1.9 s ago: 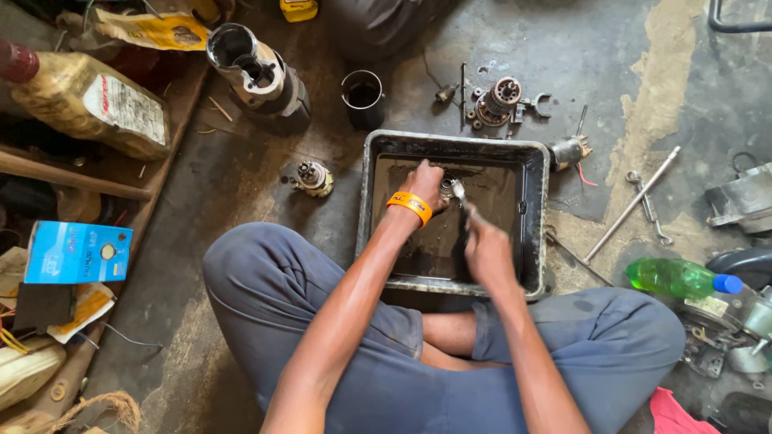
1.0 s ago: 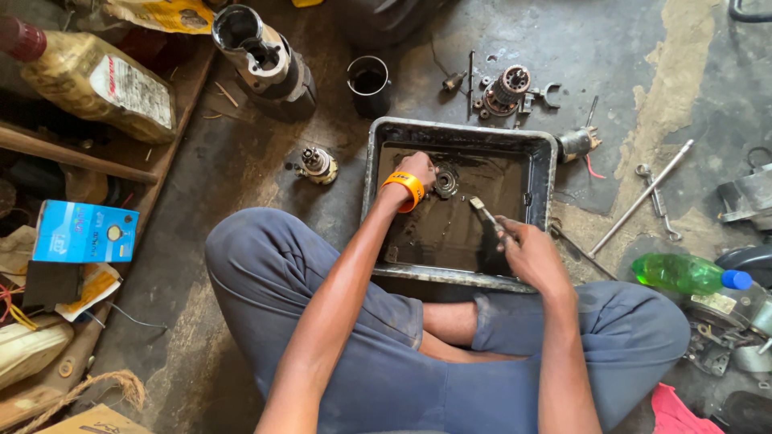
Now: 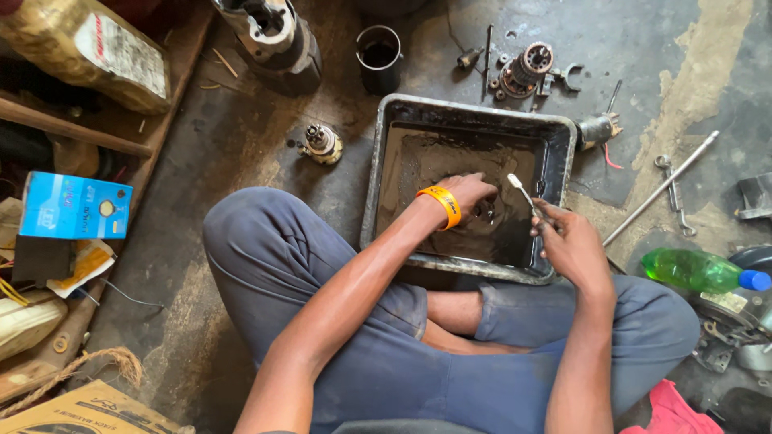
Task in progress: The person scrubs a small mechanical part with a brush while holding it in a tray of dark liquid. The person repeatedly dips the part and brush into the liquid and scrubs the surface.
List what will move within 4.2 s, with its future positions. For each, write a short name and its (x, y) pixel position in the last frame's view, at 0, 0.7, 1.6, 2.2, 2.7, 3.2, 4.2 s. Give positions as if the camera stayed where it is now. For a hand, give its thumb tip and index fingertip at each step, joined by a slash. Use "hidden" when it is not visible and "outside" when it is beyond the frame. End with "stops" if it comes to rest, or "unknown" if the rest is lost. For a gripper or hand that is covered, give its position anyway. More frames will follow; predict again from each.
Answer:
toothbrush with pale bristles: (528, 200) (482, 204) (494, 201) (515, 197) (491, 182) (488, 187) (484, 183)
round metal bearing-like part: (486, 207) (456, 186) (465, 181) (459, 168) stops
left hand: (472, 204)/(490, 194) (457, 178)/(459, 164) (460, 178)/(461, 165) (445, 184)/(469, 137) (461, 186)/(460, 153) (450, 188)/(465, 151) (453, 178)/(456, 156)
right hand: (539, 223)/(533, 202) (496, 222)/(487, 200) (507, 223)/(498, 211) (527, 219)/(520, 200) (506, 204)/(498, 183) (501, 207)/(494, 188) (500, 205)/(493, 187)

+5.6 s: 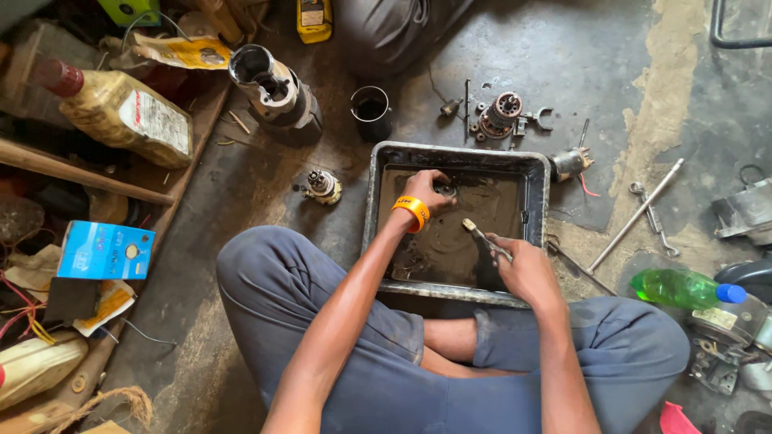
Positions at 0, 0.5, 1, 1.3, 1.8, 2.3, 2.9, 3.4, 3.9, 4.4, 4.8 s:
toothbrush with pale bristles: (485, 239) (480, 249) (484, 243) (477, 249) (465, 242) (490, 239) (504, 234) (497, 251) (495, 258) (493, 249) (486, 259)
small cylindrical metal plunger: (450, 106) (450, 106) (450, 106) (450, 106) (456, 128) (462, 151) (466, 232) (461, 228) (466, 207) (466, 196) (474, 210)
left hand: (454, 199)/(445, 177) (437, 182)/(433, 174) (429, 177)/(427, 173) (452, 179)/(447, 174) (436, 94)/(438, 96) (472, 160)/(466, 135) (455, 226)/(460, 218) (455, 228)/(454, 213) (452, 210)/(459, 195) (465, 211)/(458, 198) (459, 210)/(458, 205)
right hand: (496, 253)/(491, 236) (493, 262)/(487, 247) (497, 260)/(490, 242) (491, 262)/(484, 246) (478, 255)/(470, 238) (505, 254)/(499, 241) (516, 250)/(513, 237) (509, 263)/(507, 251) (505, 267)/(505, 260) (499, 265)/(501, 249) (497, 270)/(497, 258)

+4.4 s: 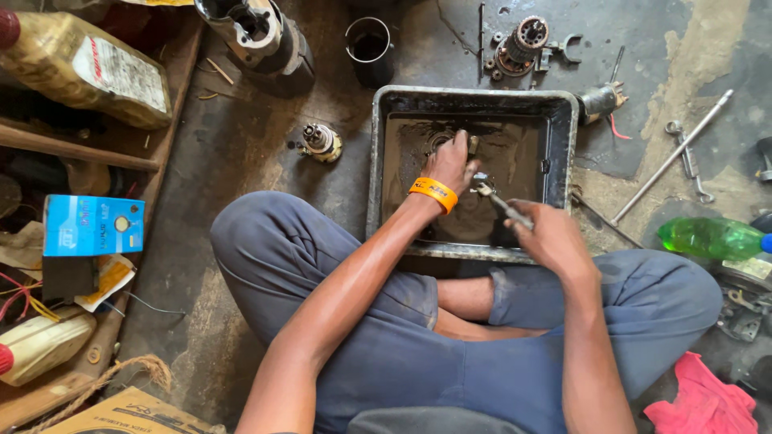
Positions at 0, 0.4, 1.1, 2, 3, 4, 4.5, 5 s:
toothbrush with pale bristles: (502, 205) (494, 216) (490, 180) (490, 163) (495, 174) (490, 177) (492, 173) (491, 183)
small cylindrical metal plunger: (472, 146) (480, 161) (474, 166) (477, 160) (476, 160) (475, 170) stops
left hand: (471, 163)/(463, 148) (464, 161)/(463, 156) (466, 165)/(461, 166) (477, 161)/(468, 159) (476, 163)/(466, 158) (480, 161)/(470, 168) (481, 164)/(470, 169) (472, 155)/(464, 173)
right hand: (509, 222)/(511, 205) (506, 228)/(506, 214) (501, 198)/(495, 181) (502, 193)/(495, 170) (507, 205)/(502, 185) (501, 201)/(498, 178) (503, 204)/(499, 179) (504, 214)/(498, 188)

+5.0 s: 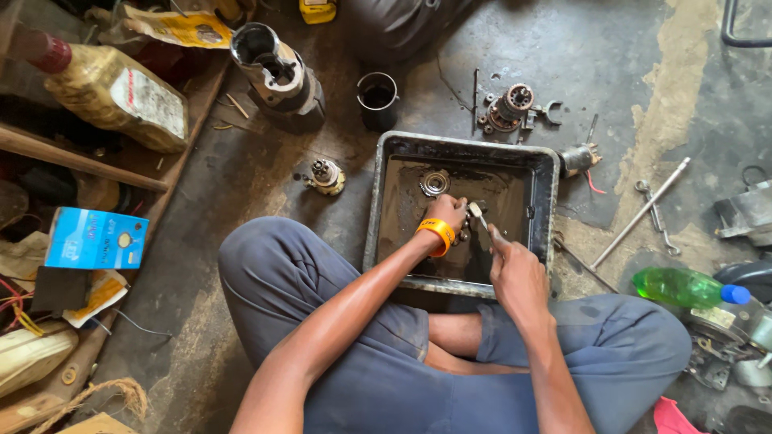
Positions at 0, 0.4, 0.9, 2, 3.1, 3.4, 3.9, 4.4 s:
left hand: (466, 200)/(459, 215) (465, 203)/(459, 217) (469, 214)/(468, 218) (471, 216)/(465, 209) (466, 213)/(467, 210) (467, 217)/(467, 208) stops

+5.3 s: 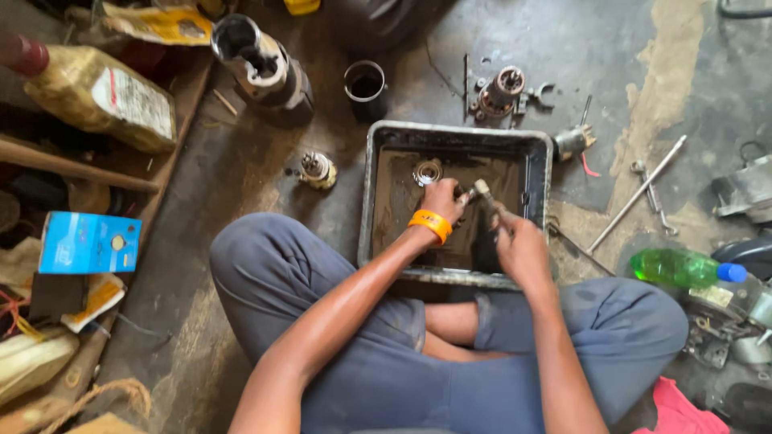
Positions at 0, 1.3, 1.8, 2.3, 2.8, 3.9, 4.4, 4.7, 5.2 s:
toothbrush with pale bristles: (493, 204) (492, 216) (489, 214) (487, 222) (489, 206) (479, 214) (479, 217) (497, 211) (502, 217)
left hand: (466, 202)/(455, 197) (475, 212)/(476, 200) (461, 200)/(454, 188) (456, 200)/(454, 191) (452, 202)/(454, 194) (455, 212)/(455, 208) (453, 211)/(453, 201) (462, 208)/(456, 194) (466, 209)/(462, 187)
right hand: (499, 231)/(494, 222) (503, 236)/(496, 218) (498, 239)/(493, 220) (495, 236)/(493, 220) (497, 230)/(494, 217) (485, 231)/(481, 218) (486, 236)/(477, 222) (504, 234)/(496, 218) (512, 235)/(509, 220)

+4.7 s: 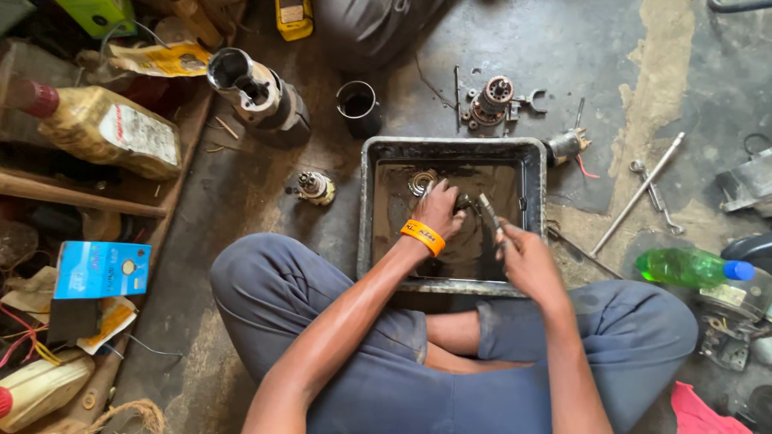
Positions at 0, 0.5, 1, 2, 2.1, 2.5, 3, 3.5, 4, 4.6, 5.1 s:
toothbrush with pale bristles: (492, 215) (498, 220) (489, 239) (480, 220) (481, 227) (478, 217) (478, 226) (475, 212) (492, 221) (478, 220) (475, 228)
left hand: (460, 214)/(452, 200) (463, 215)/(458, 193) (459, 218)/(454, 200) (457, 219)/(450, 185) (456, 214)/(453, 183) (456, 210)/(452, 200) (450, 208)/(455, 199) (455, 214)/(457, 208) (449, 208)/(463, 188) (453, 210)/(463, 197) (452, 211)/(457, 203)
right hand: (500, 237)/(492, 222) (507, 238)/(505, 223) (501, 254)/(497, 239) (488, 239)/(484, 223) (489, 238)/(484, 224) (485, 240)/(484, 235) (482, 239)/(481, 222) (482, 233)/(480, 223) (502, 242)/(498, 226) (488, 235)/(484, 226) (485, 236)/(482, 230)

